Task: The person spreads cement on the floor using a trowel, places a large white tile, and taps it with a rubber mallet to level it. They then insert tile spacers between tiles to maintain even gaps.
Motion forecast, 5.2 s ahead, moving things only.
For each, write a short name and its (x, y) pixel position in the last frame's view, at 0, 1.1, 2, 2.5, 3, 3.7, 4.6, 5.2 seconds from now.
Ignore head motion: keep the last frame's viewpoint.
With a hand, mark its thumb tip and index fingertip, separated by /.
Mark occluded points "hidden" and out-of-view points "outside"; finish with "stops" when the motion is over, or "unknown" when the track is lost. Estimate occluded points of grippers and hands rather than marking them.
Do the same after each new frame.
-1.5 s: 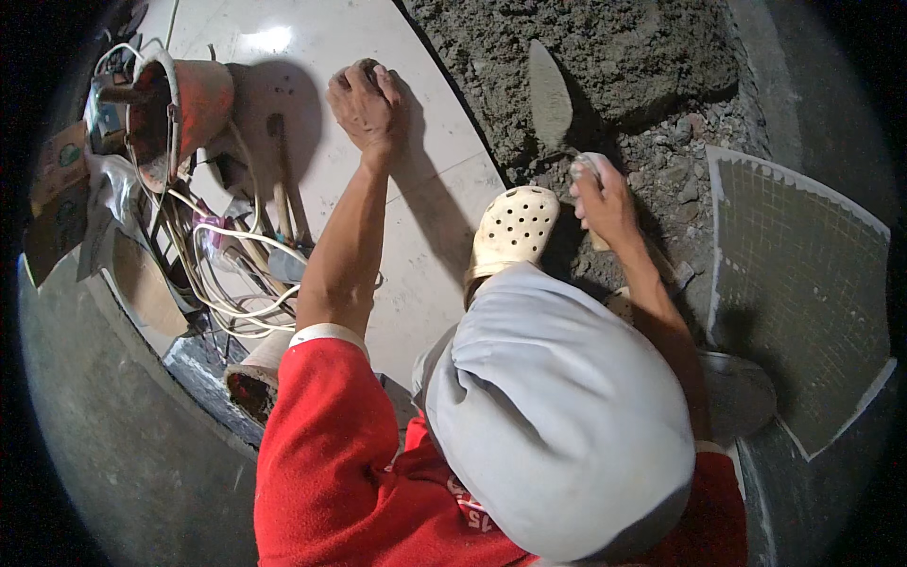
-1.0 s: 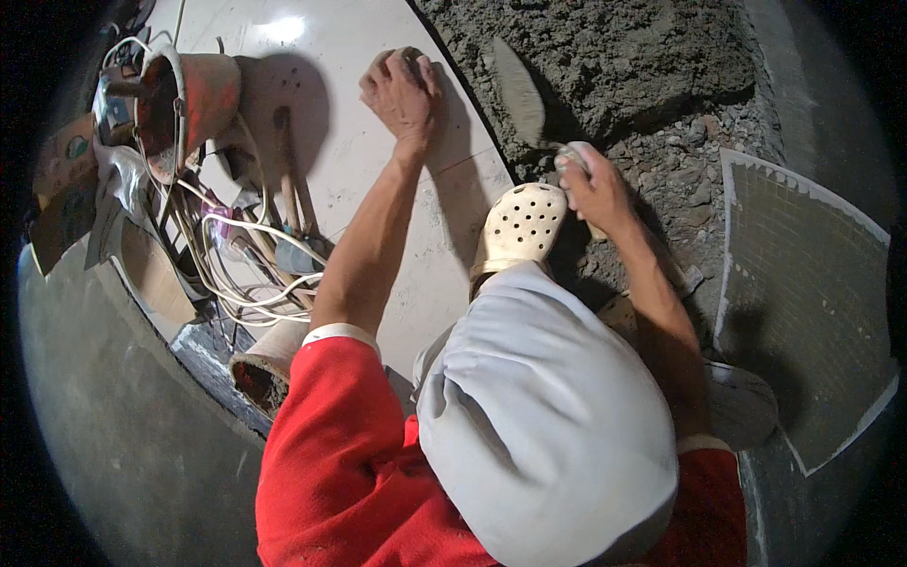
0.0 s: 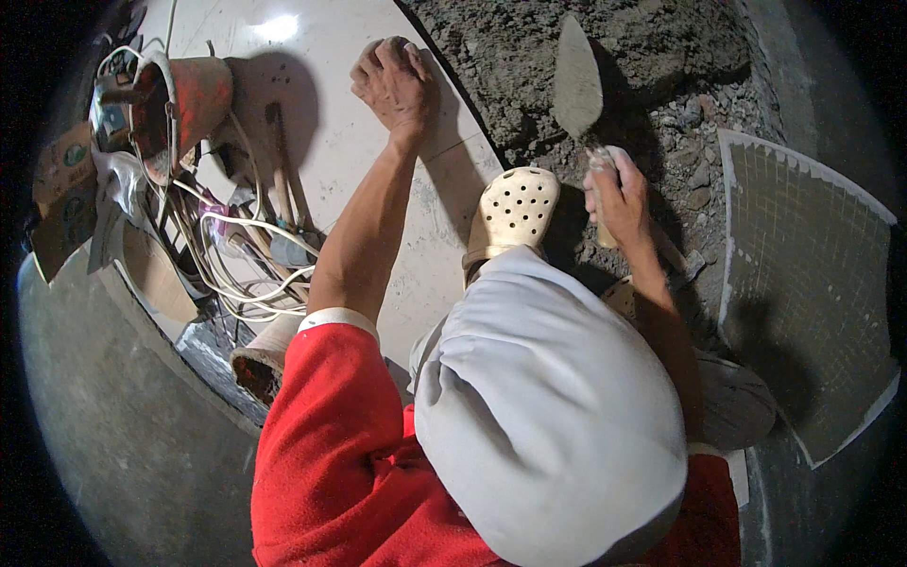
pointed steel trowel with wooden handle: (582, 130) (608, 97) (589, 102) (598, 75) (620, 106) (628, 82) (708, 101) (708, 110)
right hand: (597, 163)/(591, 158) (624, 147)/(629, 120) (617, 120)/(612, 120) (608, 89)/(597, 95) (638, 125)/(622, 132) (646, 99)/(635, 107) (712, 110)/(694, 113) (710, 122)/(693, 125)

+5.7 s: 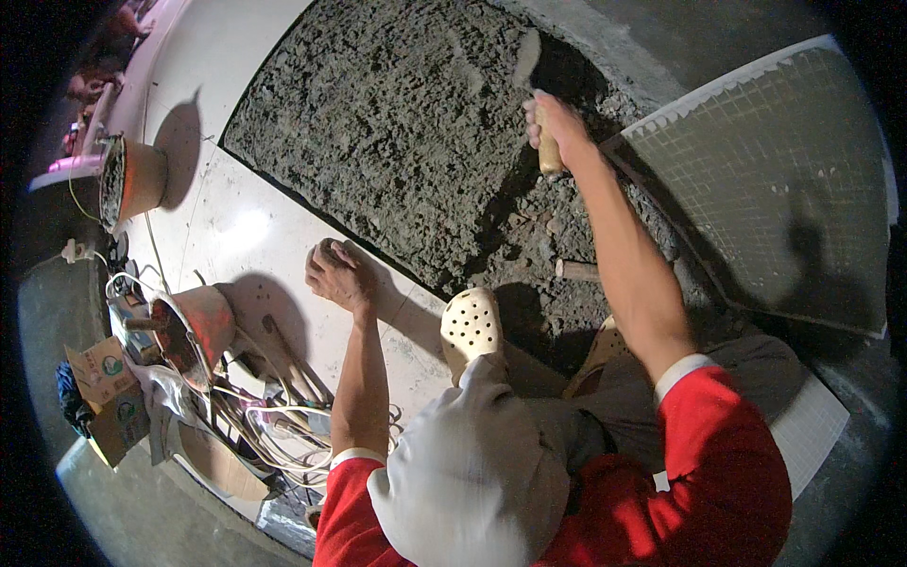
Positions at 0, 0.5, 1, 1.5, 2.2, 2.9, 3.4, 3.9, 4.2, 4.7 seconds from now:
pointed steel trowel with wooden handle: (529, 89) (569, 132) (525, 177) (532, 186) (451, 273) (496, 240) (525, 204) (514, 229) (536, 189) (536, 149)
right hand: (533, 93)/(524, 109) (581, 138)/(567, 149) (545, 188)/(536, 199) (565, 187)/(559, 195) (484, 259)/(492, 268) (528, 226)/(531, 233) (554, 199)/(554, 211) (544, 223)/(548, 231) (565, 182)/(567, 195) (557, 152)/(556, 159)

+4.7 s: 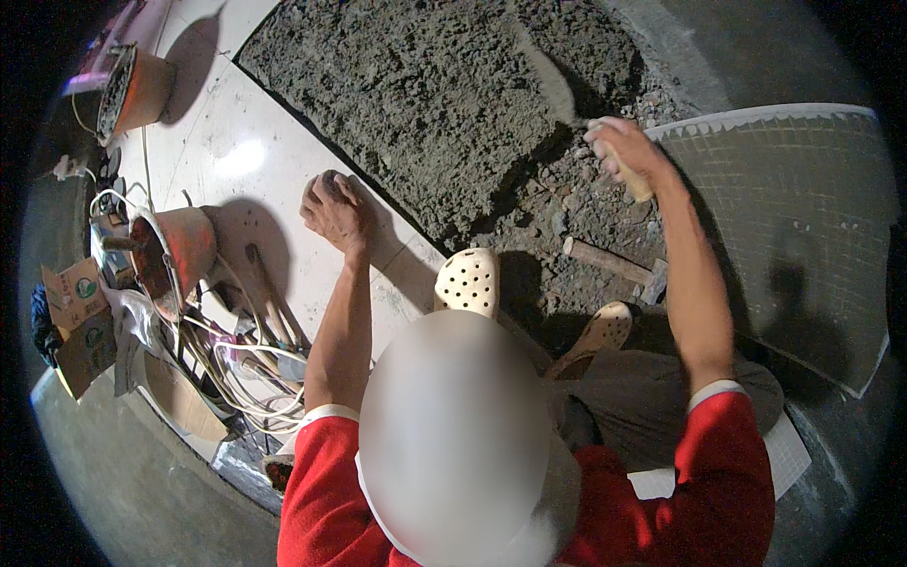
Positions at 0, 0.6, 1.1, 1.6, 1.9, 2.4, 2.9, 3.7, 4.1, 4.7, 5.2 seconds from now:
pointed steel trowel with wooden handle: (577, 119) (625, 112) (707, 106) (620, 118) (637, 121) (616, 175) (574, 246) (574, 287) stops
large white tile with cement-coated back: (779, 224) (779, 224) (779, 224) (779, 224) (779, 224) (779, 224) (779, 224) (779, 224) (775, 194) (708, 248) (640, 312)
left hand: (342, 178)/(332, 174) (342, 177)/(329, 173) (341, 178)/(326, 175) (343, 178)/(329, 173) (343, 178)/(332, 174) (350, 177)/(335, 174) (349, 180)/(337, 177) (672, 38)/(670, 40) unknown
right hand: (590, 130)/(587, 137) (633, 121)/(625, 129) (686, 119)/(671, 109) (626, 131)/(615, 141) (644, 131)/(633, 135) (626, 181)/(613, 183) (567, 259)/(582, 254) (838, 357)/(843, 348) (843, 397)/(844, 387) (788, 429)/(801, 416) (758, 447)/(743, 451)

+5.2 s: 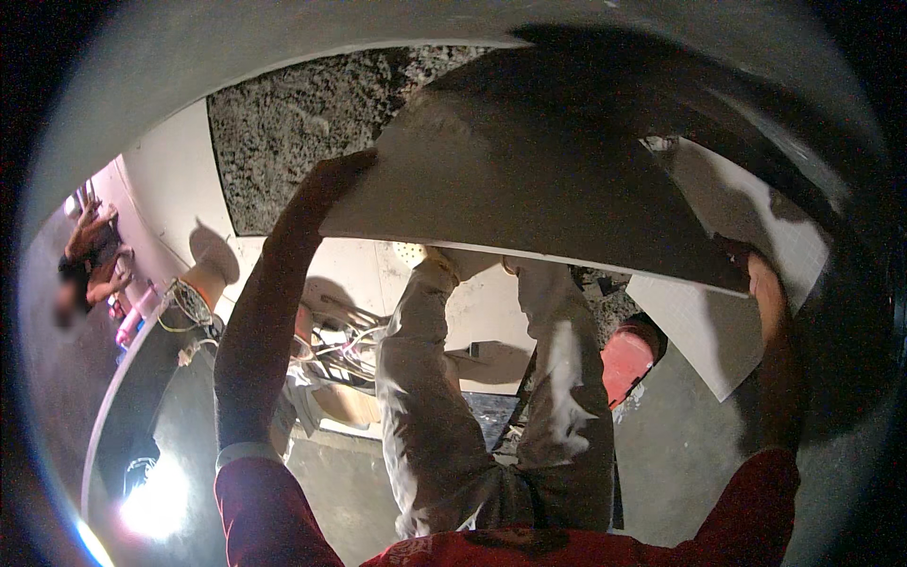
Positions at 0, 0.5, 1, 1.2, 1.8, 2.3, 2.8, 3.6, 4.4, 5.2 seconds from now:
large white tile with cement-coated back: (539, 177) (547, 181) (509, 255) (443, 272) (341, 172) (344, 127) (344, 121) (332, 106) (344, 100) (345, 106)
left hand: (366, 167)/(367, 166) (401, 175)/(391, 179) (328, 286)/(334, 290) (288, 293)/(287, 293) (210, 228)/(216, 231) (219, 205)/(229, 211) (224, 196)/(234, 201) (224, 188)/(230, 192) (236, 173)/(236, 174) (243, 185)/(230, 186)
right hand: (728, 242)/(721, 248) (698, 226)/(698, 236) (697, 278)/(704, 288) (601, 318)/(618, 320) (442, 214)/(463, 209) (445, 172)/(453, 172) (430, 168)/(434, 171) (420, 160)/(435, 159) (416, 143)/(443, 148) (426, 141)/(444, 147)

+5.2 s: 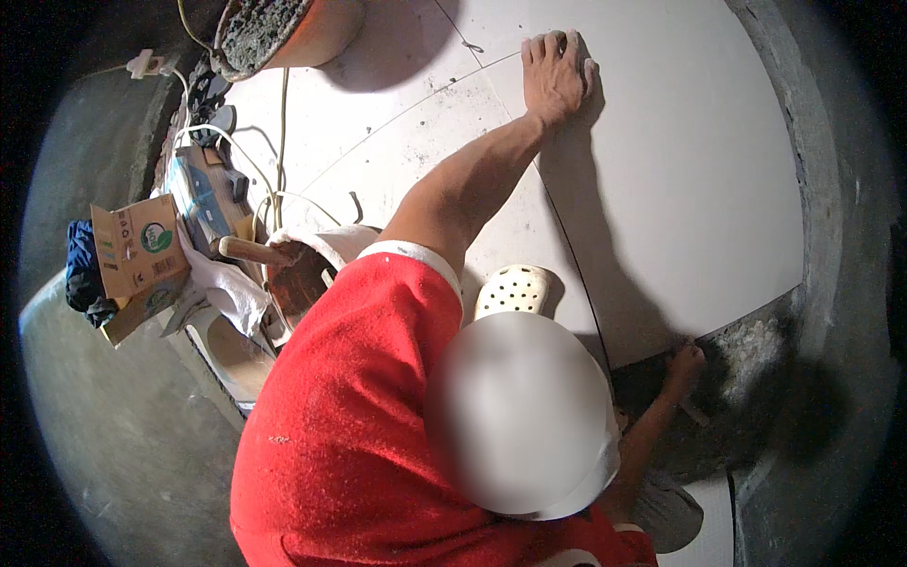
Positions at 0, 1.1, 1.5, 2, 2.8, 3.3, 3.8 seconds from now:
large white tile with cement-coated back: (666, 177) (661, 256) (689, 164) (693, 141) (685, 145) (650, 273) (632, 269)
left hand: (589, 65)/(572, 33) (571, 48)/(562, 18) (621, 63)/(603, 24) (614, 68)/(599, 28) (615, 70)/(601, 27) (625, 191)/(625, 119) (614, 191)/(627, 128)
right hand: (696, 335)/(684, 345) (693, 331)/(681, 340) (723, 306)/(738, 308) (728, 115)/(761, 115) (701, 65)/(736, 60) (665, 184)/(703, 171) unknown

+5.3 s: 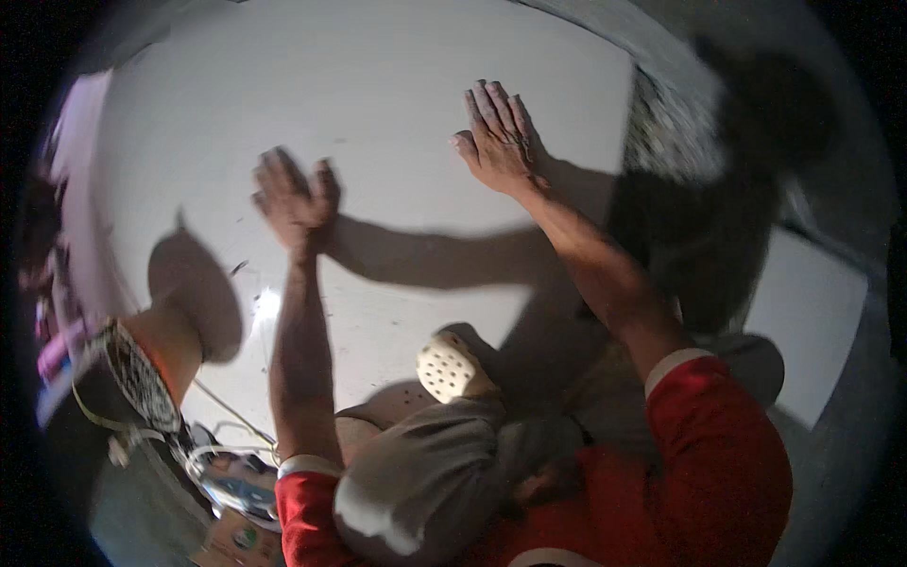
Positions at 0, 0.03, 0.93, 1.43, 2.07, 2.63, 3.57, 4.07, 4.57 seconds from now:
large white tile with cement-coated back: (425, 149) (433, 153) (458, 174) stops
rubber mallet with wooden handle: hidden hidden hidden hidden hidden hidden (457, 468) (470, 432) (451, 470)
left hand: (323, 169)/(277, 153) (321, 168)/(275, 151) (457, 233)/(440, 190) (393, 260)/(362, 182) (418, 295)/(398, 221) (441, 244)/(422, 201) (413, 344)/(422, 319) (484, 423)/(465, 428) (459, 455)/(447, 456)
right hand: (454, 129)/(465, 88) (484, 143)/(495, 104) (724, 264)/(730, 231) (692, 454)/(695, 419) (712, 496)/(715, 467) (742, 483)/(721, 483) unknown

